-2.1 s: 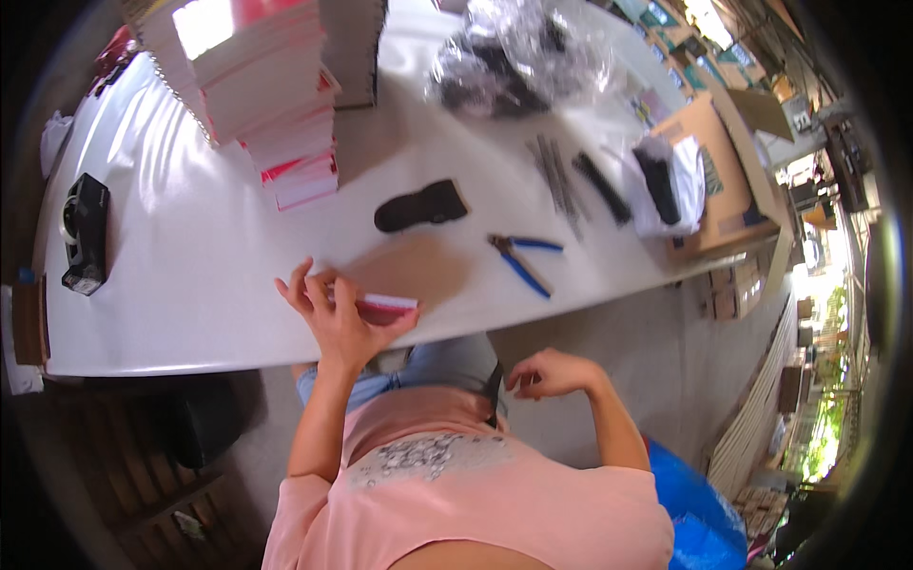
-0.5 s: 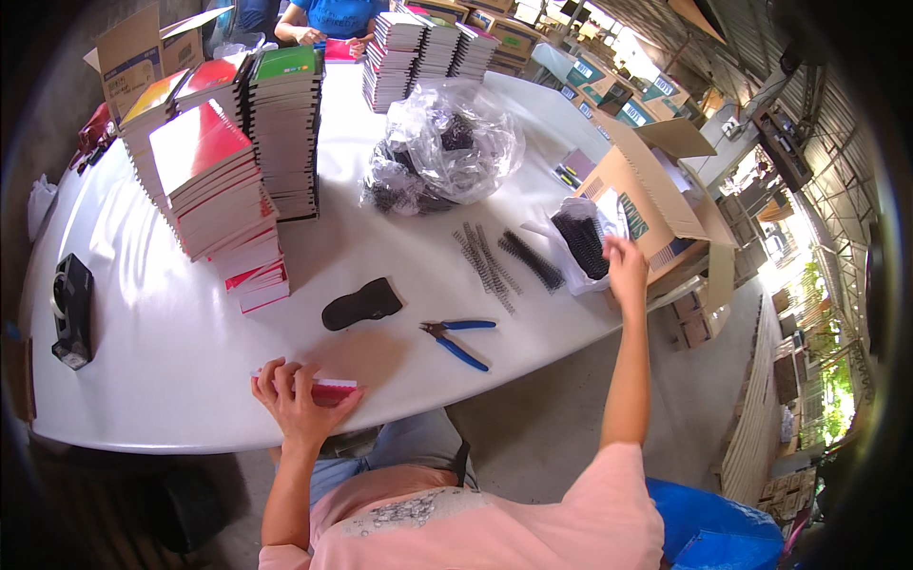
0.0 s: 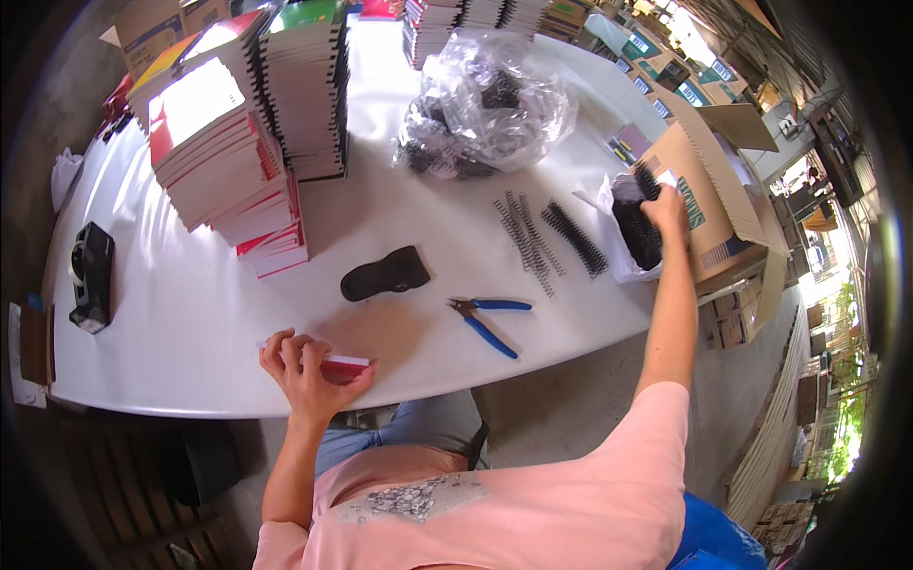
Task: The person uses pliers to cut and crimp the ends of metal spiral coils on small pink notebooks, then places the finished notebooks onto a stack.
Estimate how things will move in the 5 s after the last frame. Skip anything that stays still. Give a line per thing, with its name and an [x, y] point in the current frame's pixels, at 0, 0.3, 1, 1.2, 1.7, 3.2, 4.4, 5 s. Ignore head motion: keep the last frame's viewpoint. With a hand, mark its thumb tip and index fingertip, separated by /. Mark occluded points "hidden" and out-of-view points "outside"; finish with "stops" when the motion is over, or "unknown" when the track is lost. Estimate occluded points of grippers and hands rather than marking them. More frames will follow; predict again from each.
flat black rubber pad: [385, 274] [385, 274] [385, 274] [385, 274] [385, 274] [385, 333] [315, 327] [352, 290]
small pink notebook: [328, 365] [318, 367] [323, 358] [323, 356] [324, 349] [321, 349] [334, 351] [305, 354]
bunch of black spiral coils: [641, 207] [598, 198] [506, 257] stops
black spiral coil: hidden hidden [412, 310] [375, 342] [383, 343] [352, 370] [335, 357] [310, 341]
left hand: [361, 358]/[325, 352] [353, 355]/[315, 354] [359, 353]/[320, 350] [361, 353]/[323, 345] [368, 348]/[319, 336] [354, 356]/[304, 331] [350, 358]/[281, 321] [295, 351]/[215, 330]
right hand: [646, 208]/[658, 189] [588, 211]/[597, 176] [419, 312]/[398, 299] [375, 347]/[361, 332] [379, 357]/[372, 339] [360, 334]/[345, 337] [311, 327]/[295, 324] [476, 332]/[482, 299]

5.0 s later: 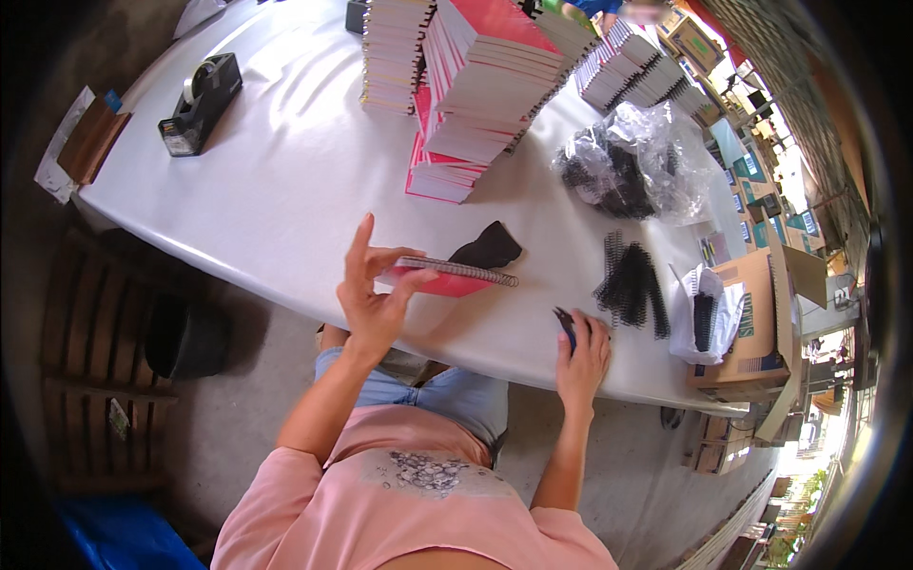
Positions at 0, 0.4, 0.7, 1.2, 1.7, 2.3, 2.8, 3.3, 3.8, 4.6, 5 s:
blue-handled pliers: [568, 328] [472, 323] [440, 312] [410, 335] [540, 324] stops
small pink notebook: [439, 279] [424, 282] [408, 271] [402, 248] [284, 212] [277, 209] stops
small pink notebook: hidden hidden hidden hidden [503, 17] [517, 10] [435, 252] [464, 304] [448, 297] stops
black spiral coil: [458, 269] [435, 263] [427, 256] [421, 240] [271, 196] [258, 197] stops
left hand: [425, 272]/[365, 211] [427, 271]/[326, 225] [409, 277]/[303, 223] [400, 279]/[320, 256] [318, 241]/[300, 214] [309, 235]/[306, 219] [454, 321]/[452, 279] [495, 316]/[457, 284] [481, 310]/[457, 288] [479, 309]/[458, 290] [486, 314]/[459, 286]
right hand: [559, 337]/[579, 312] [465, 329]/[472, 290] [434, 324]/[435, 286] [437, 331]/[408, 315] [577, 199]/[591, 173] [526, 23]/[549, 27] [486, 268]/[484, 243] [610, 272]/[638, 248] [649, 272]/[661, 232] [508, 313]/[501, 299] [508, 320]/[495, 303]

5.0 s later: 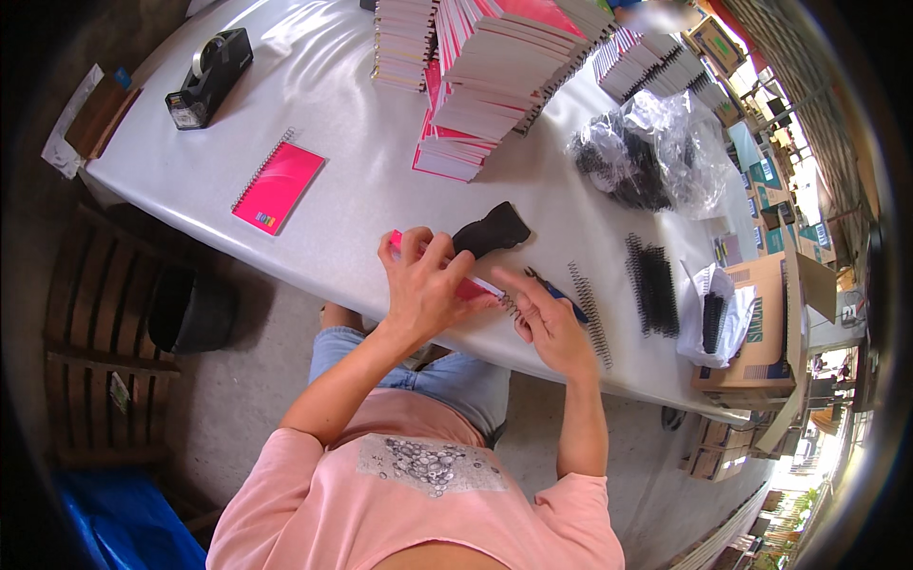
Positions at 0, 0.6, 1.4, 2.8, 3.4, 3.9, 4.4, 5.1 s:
blue-handled pliers: [553, 294] [553, 294] [553, 294] [553, 294] [543, 299] [470, 298] [428, 313] [502, 305]
flat black rubber pad: [492, 231] [492, 231] [499, 269] [457, 228] [485, 234] stops
small pink notebook: [454, 276] [437, 270] [443, 284] [455, 269] [447, 258] [450, 227] [421, 224] [301, 174]
black spiral coil: [514, 309] [502, 312] [500, 308] [474, 262] [457, 245] [467, 223] [447, 223] [321, 190]
left hand: [490, 298]/[464, 267] [466, 299]/[443, 271] [466, 303]/[435, 273] [464, 274]/[415, 213] [423, 238]/[403, 237] [442, 256]/[416, 252] [428, 263]/[395, 258] [331, 193]/[305, 142]
right hand: [513, 305]/[500, 288] [516, 275]/[498, 245] [506, 277]/[491, 264] [470, 237]/[451, 221] [538, 319]/[562, 284] [467, 319]/[479, 279] [449, 329]/[429, 299] [558, 200]/[580, 164]

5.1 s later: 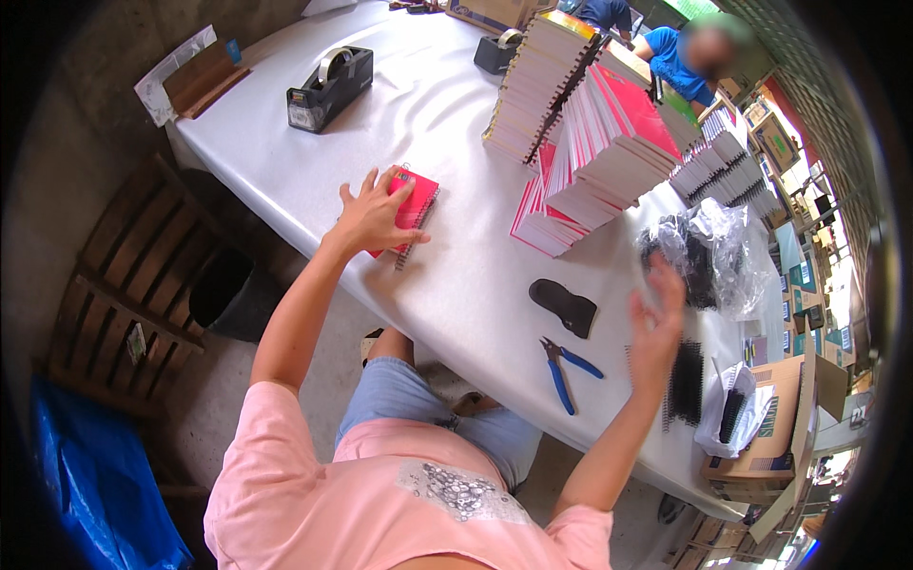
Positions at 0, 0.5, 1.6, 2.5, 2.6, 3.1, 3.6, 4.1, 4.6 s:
flat black rubber pad: [564, 306] [564, 306] [564, 306] [564, 306] [564, 306] [560, 295] [568, 343] [571, 313] [568, 313]
small pink notebook: [404, 208] [389, 214] stops
small pink notebook: [638, 111] [638, 108] [530, 328] [521, 330] [522, 330] [521, 331] [515, 331] [526, 334] [527, 333]
black spiral coil: hidden [636, 377] [638, 368] [569, 371] [571, 367] [570, 382] [569, 385] [556, 359] [541, 337]
left hand: [430, 235]/[414, 179] [408, 253]/[403, 205] [548, 360]/[529, 332] [546, 357]/[534, 329] [547, 362]/[532, 326] [540, 363]/[525, 326] [541, 364]/[524, 325] [537, 352]/[519, 308] [534, 348]/[507, 273]
right hand: [632, 289]/[654, 261] [659, 128]/[658, 130] [632, 374]/[640, 354] [562, 369]/[558, 354] [568, 357]/[566, 338] [576, 317]/[565, 290] [574, 340]/[562, 329] [579, 322]/[568, 305] [558, 318]/[546, 297]

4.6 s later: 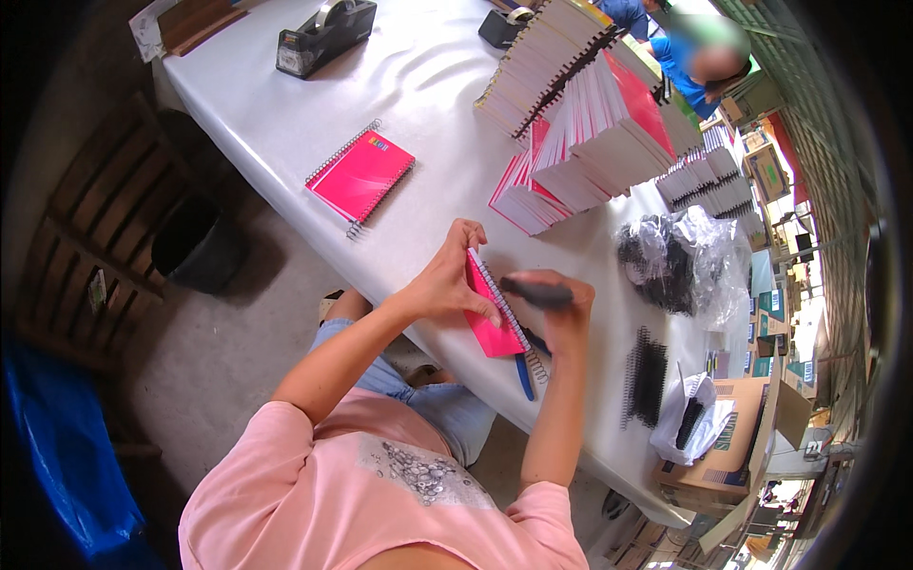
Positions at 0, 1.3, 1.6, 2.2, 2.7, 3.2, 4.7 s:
blue-handled pliers: [526, 356] [483, 305] [470, 294] [485, 307] [513, 306] [525, 325] [525, 325]
flat black rubber pad: [538, 292] [566, 284] stops
small pink notebook: [492, 308] [450, 276] [447, 249] [441, 231] [373, 167] [366, 174] [359, 169]
small pink notebook: hidden hidden hidden hidden [638, 107] [638, 107] [469, 296]
black spiral coil: [508, 313] [479, 264] [468, 240] [451, 211] [359, 140] [349, 149] [341, 148]
left hand: [498, 325]/[478, 243] [446, 258]/[373, 187] [441, 260]/[373, 185] [408, 228]/[354, 179] [346, 166]/[340, 147] [325, 208]/[334, 169] [480, 309]/[492, 267]
right hand: [526, 296]/[517, 273] [468, 318]/[484, 281] [458, 312]/[470, 275] [477, 324]/[476, 295] [506, 313]/[519, 287] [405, 204]/[427, 144] [503, 318]/[507, 290]

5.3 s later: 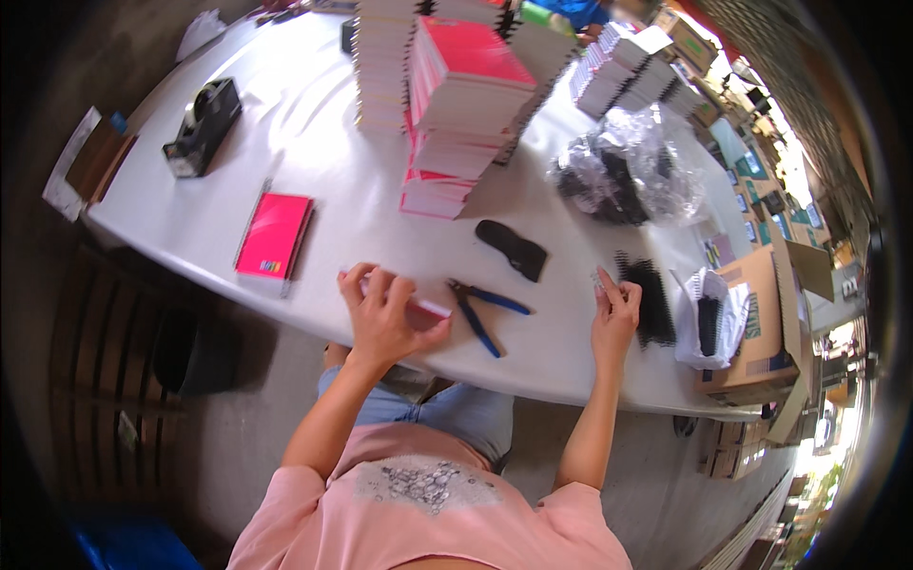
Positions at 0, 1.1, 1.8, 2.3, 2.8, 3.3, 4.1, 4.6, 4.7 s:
blue-handled pliers: [478, 305] [478, 305] [478, 305] [478, 305] [478, 305] [478, 305] [478, 305] [434, 322] [420, 318]
flat black rubber pad: [511, 249] [511, 249] [510, 243] [471, 294] [459, 283] [440, 266] [457, 261] stops
small pink notebook: [408, 304] [421, 294] [429, 299] [431, 298] [435, 293] [439, 298] [414, 289] [386, 279] [385, 285]
black spiral coil: [601, 291] [471, 313] [487, 348] [484, 339] [460, 307] [445, 307] [411, 277] [385, 270] [388, 275]
left hand: [439, 311]/[407, 290] [452, 310]/[426, 280] [452, 322]/[414, 286] [448, 323]/[412, 289] [444, 319]/[403, 279] [440, 321]/[387, 256] [390, 277]/[361, 254] [379, 280]/[271, 252] [377, 282]/[269, 253]
right hand: [590, 296]/[593, 277] [468, 323]/[462, 301] [527, 258]/[524, 236] [489, 298]/[466, 288] [466, 294]/[453, 280] [459, 275]/[438, 261] [512, 281]/[531, 239] [425, 342]/[431, 296] [405, 343]/[406, 295]

